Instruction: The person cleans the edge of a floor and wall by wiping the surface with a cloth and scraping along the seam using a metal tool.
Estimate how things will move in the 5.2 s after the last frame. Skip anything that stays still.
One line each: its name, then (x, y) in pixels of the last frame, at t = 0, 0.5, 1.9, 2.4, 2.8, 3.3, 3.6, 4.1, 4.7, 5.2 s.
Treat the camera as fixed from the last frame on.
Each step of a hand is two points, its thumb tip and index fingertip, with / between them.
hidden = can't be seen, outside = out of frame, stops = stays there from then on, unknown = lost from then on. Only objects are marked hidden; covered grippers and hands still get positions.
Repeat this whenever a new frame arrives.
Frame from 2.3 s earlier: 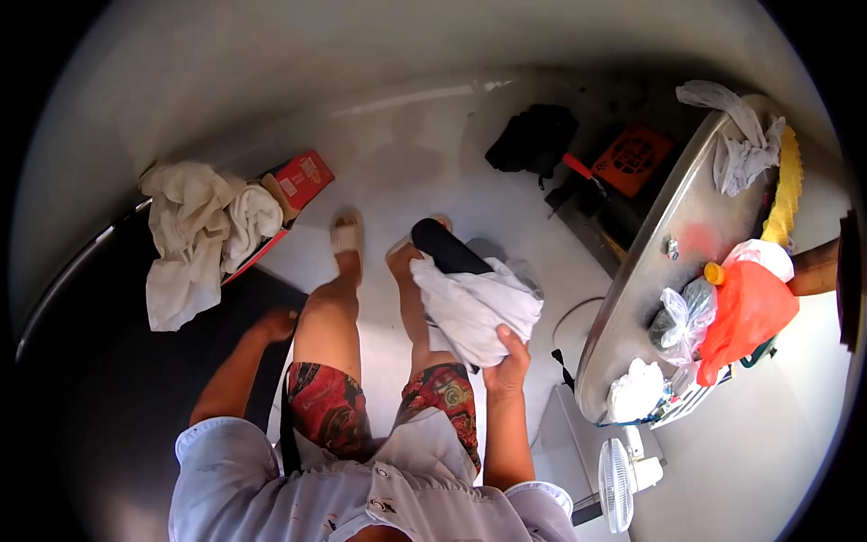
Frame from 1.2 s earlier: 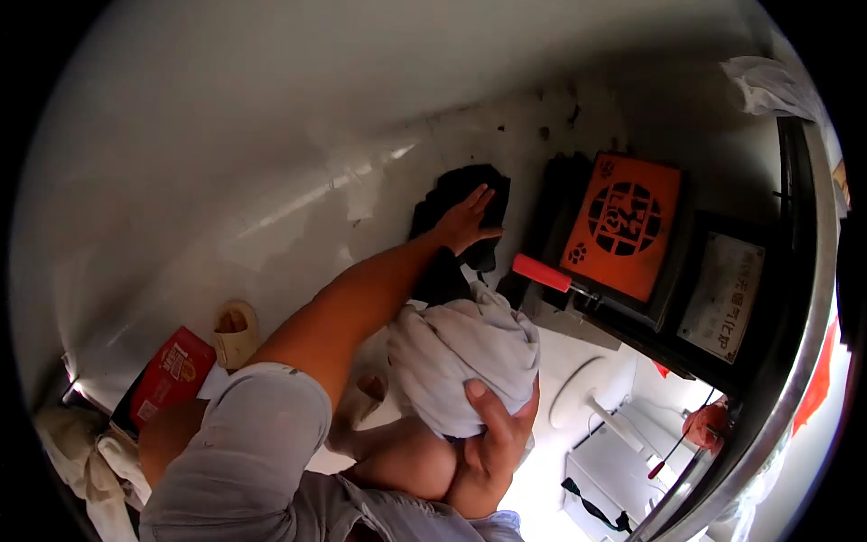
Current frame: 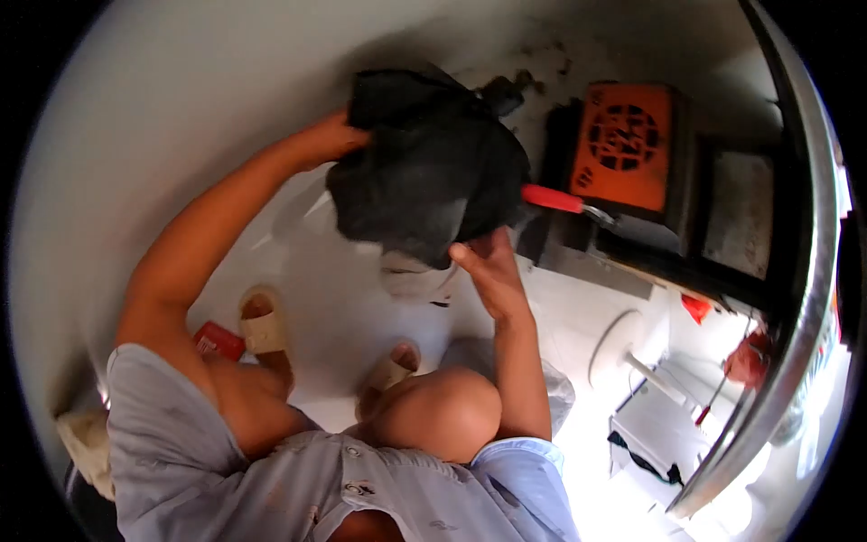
white cloth with black collar and stripes: (417, 275) (423, 276) (652, 132) (672, 173) (662, 239) (679, 203) (686, 164) (676, 218) (650, 278) (633, 215)
black folding umbrella: (427, 163) (452, 162) (430, 115) (421, 112) (427, 112) (433, 113) (433, 113) (441, 112) (432, 111) (459, 81)
left hand: (386, 136)/(393, 110) (442, 223)/(445, 156) (406, 127)/(407, 96) (397, 120)/(399, 92) (399, 119)/(403, 97) (406, 123)/(412, 97) (415, 125)/(418, 100) (425, 125)/(427, 98) (412, 124)/(417, 93) (420, 107)/(417, 49)
right hand: (449, 245)/(471, 202) (459, 203)/(456, 181) (679, 100)/(695, 102) (715, 191)/(718, 175) (698, 262)/(708, 243) (724, 179)/(745, 173) (712, 137)/(729, 138) (724, 200)/(723, 192) (707, 268)/(722, 265) (679, 204)/(704, 202)

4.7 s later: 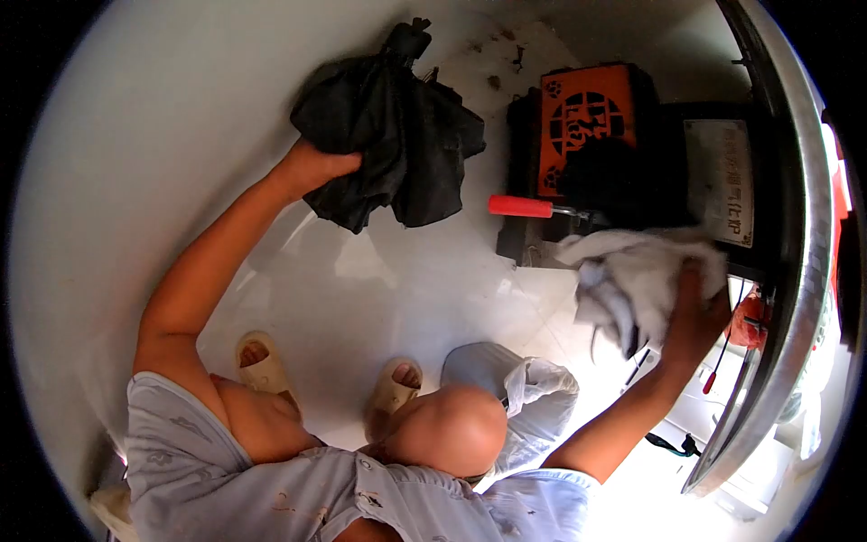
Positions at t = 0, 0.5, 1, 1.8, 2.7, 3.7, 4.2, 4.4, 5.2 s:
white cloth with black collar and stripes: (634, 271) (608, 213) (451, 351) (660, 149) (562, 323) (489, 253) (426, 199) (426, 201) (425, 96)
black folding umbrella: (389, 135) (408, 104) (593, 159) (494, 109) (675, 190) (693, 163) stops
left hand: (369, 157)/(369, 120) (371, 142)/(359, 80) (528, 115)/(625, 108) (467, 110)/(503, 34) (639, 144)/(689, 158) (473, 177)/(470, 149) (398, 236)/(400, 190) (382, 243)/(393, 195) (335, 249)/(333, 185)
right hand: (691, 255)/(707, 246) (654, 197)/(681, 186) (476, 338)/(487, 311) (682, 160)/(699, 152) (605, 321)/(614, 310) (518, 244)/(514, 240) (419, 239)/(449, 191) (421, 223)/(441, 192) (405, 110)/(423, 88)

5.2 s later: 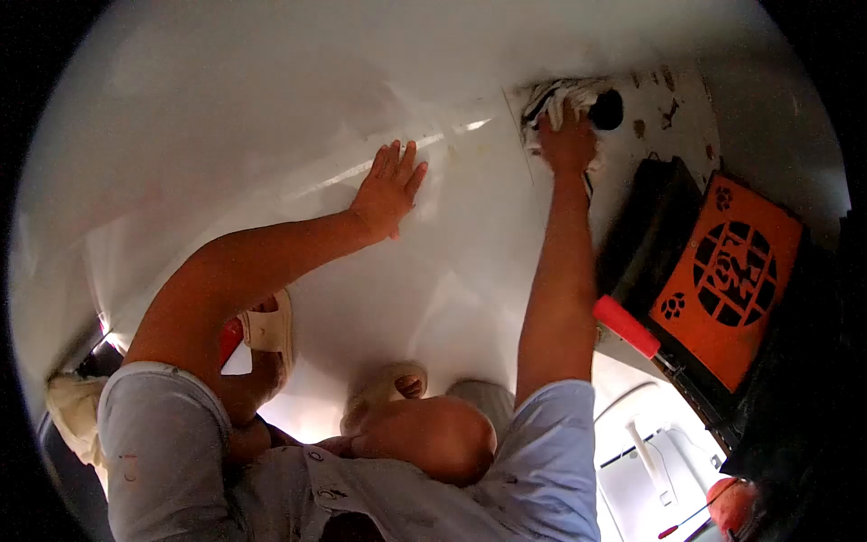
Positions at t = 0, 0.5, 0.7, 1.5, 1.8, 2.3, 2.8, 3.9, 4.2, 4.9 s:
white cloth with black collar and stripes: (566, 108) (477, 164) (504, 142) (496, 153) (444, 204) (488, 153) (332, 210) (531, 115) (513, 170) (583, 120)
left hand: (395, 233)/(423, 162) (373, 246)/(395, 202) (346, 258)/(372, 207) (482, 171)/(511, 139) (424, 245)/(438, 199) (480, 184)/(494, 143) (333, 236)/(302, 209) (519, 154)/(528, 114) (485, 211)/(509, 178) (541, 170)/(556, 138)
right hand: (538, 114)/(567, 99) (474, 196)/(497, 166) (490, 153)/(520, 138) (480, 177)/(498, 144) (426, 251)/(442, 207) (479, 179)/(499, 150) (328, 242)/(307, 213) (558, 134)/(551, 98) (530, 195)/(534, 166) (585, 126)/(623, 107)

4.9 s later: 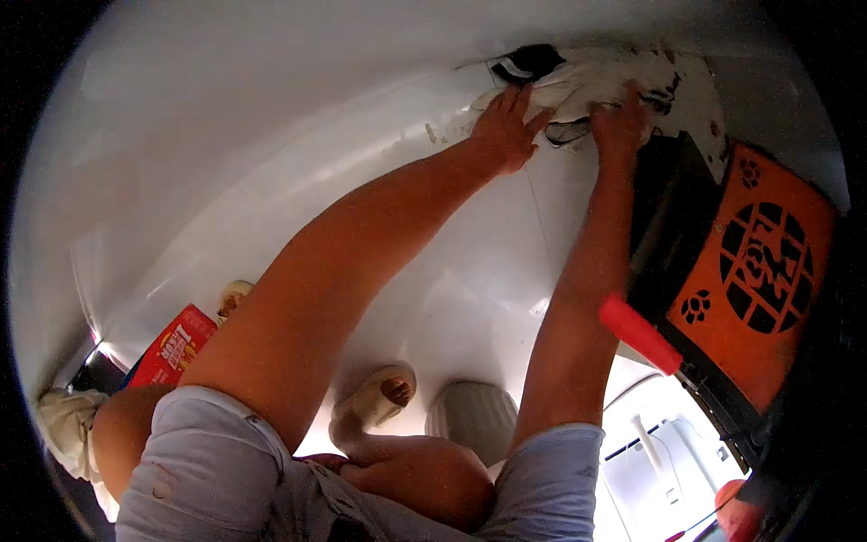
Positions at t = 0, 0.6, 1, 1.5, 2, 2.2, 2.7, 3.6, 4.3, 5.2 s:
white cloth with black collar and stripes: (583, 88) (522, 99) (555, 77) (587, 69) (600, 73) (602, 73) (576, 116) (542, 155) (495, 141) (700, 74)
left hand: (537, 144)/(552, 108) (451, 212)/(480, 184) (502, 134)/(523, 105) (544, 118)/(563, 88) (551, 111)/(567, 92) (550, 112)/(574, 93) (486, 212)/(513, 176) (431, 151)/(447, 129) (439, 167)/(449, 132) (434, 154)/(449, 132)
right hand: (585, 95)/(627, 73) (482, 153)/(495, 113) (529, 86)/(566, 65) (561, 72)/(596, 55) (571, 69)/(601, 50) (572, 76)/(605, 53) (527, 151)/(563, 125) (491, 201)/(542, 179) (490, 215)/(532, 162) (738, 118)/(724, 110)

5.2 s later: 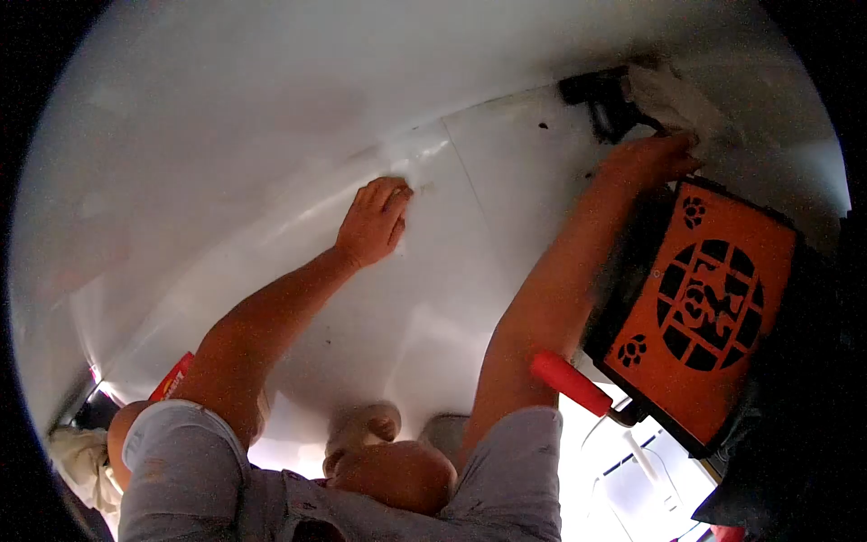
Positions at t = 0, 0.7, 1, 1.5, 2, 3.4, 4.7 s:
white cloth with black collar and stripes: (648, 103) (624, 113) (604, 117) (465, 196) (453, 198) (624, 105) (447, 223)
dark strip of debris: (629, 114) (629, 114) (629, 114) (629, 114) (629, 114) (629, 114) (388, 264)
left hand: (397, 215)/(408, 195) (398, 218)/(410, 194) (398, 217)/(409, 194) (393, 211)/(400, 186) (392, 212)/(399, 186) (391, 212)/(401, 191) (377, 286)/(378, 254)
right hand: (688, 143)/(676, 134) (574, 101)/(589, 107) (535, 122)/(550, 119) (413, 303)/(413, 293) (418, 275)/(446, 215) (571, 115)/(595, 109) (555, 234)/(557, 228)

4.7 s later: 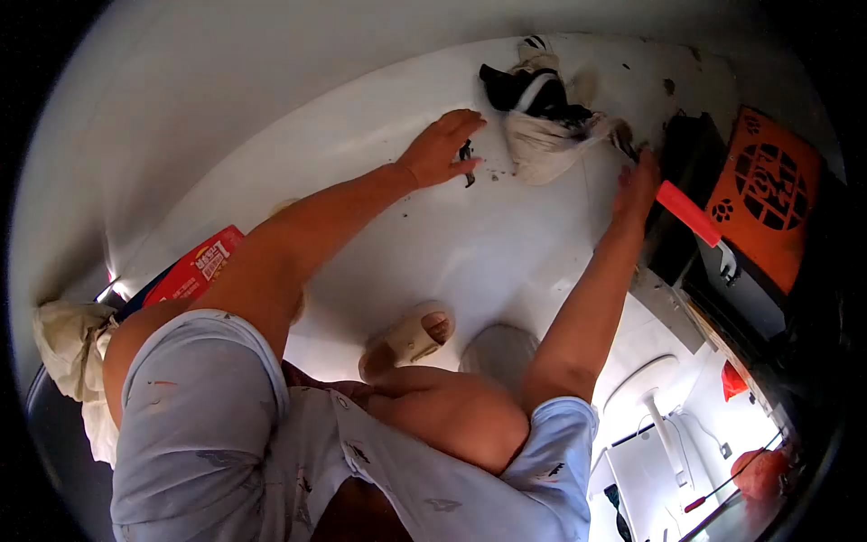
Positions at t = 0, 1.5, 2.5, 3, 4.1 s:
white cloth with black collar and stripes: (546, 119) (549, 141) (620, 108) (647, 72) (592, 61)
left hand: (477, 156)/(486, 124) (635, 391)/(652, 393) (479, 125)/(481, 59) (481, 126)/(484, 59) (480, 126)/(478, 66)
right hand: (645, 142)/(641, 145) (526, 163)/(553, 147) (604, 123)/(633, 121) (624, 61)/(658, 69) (567, 60)/(594, 45)

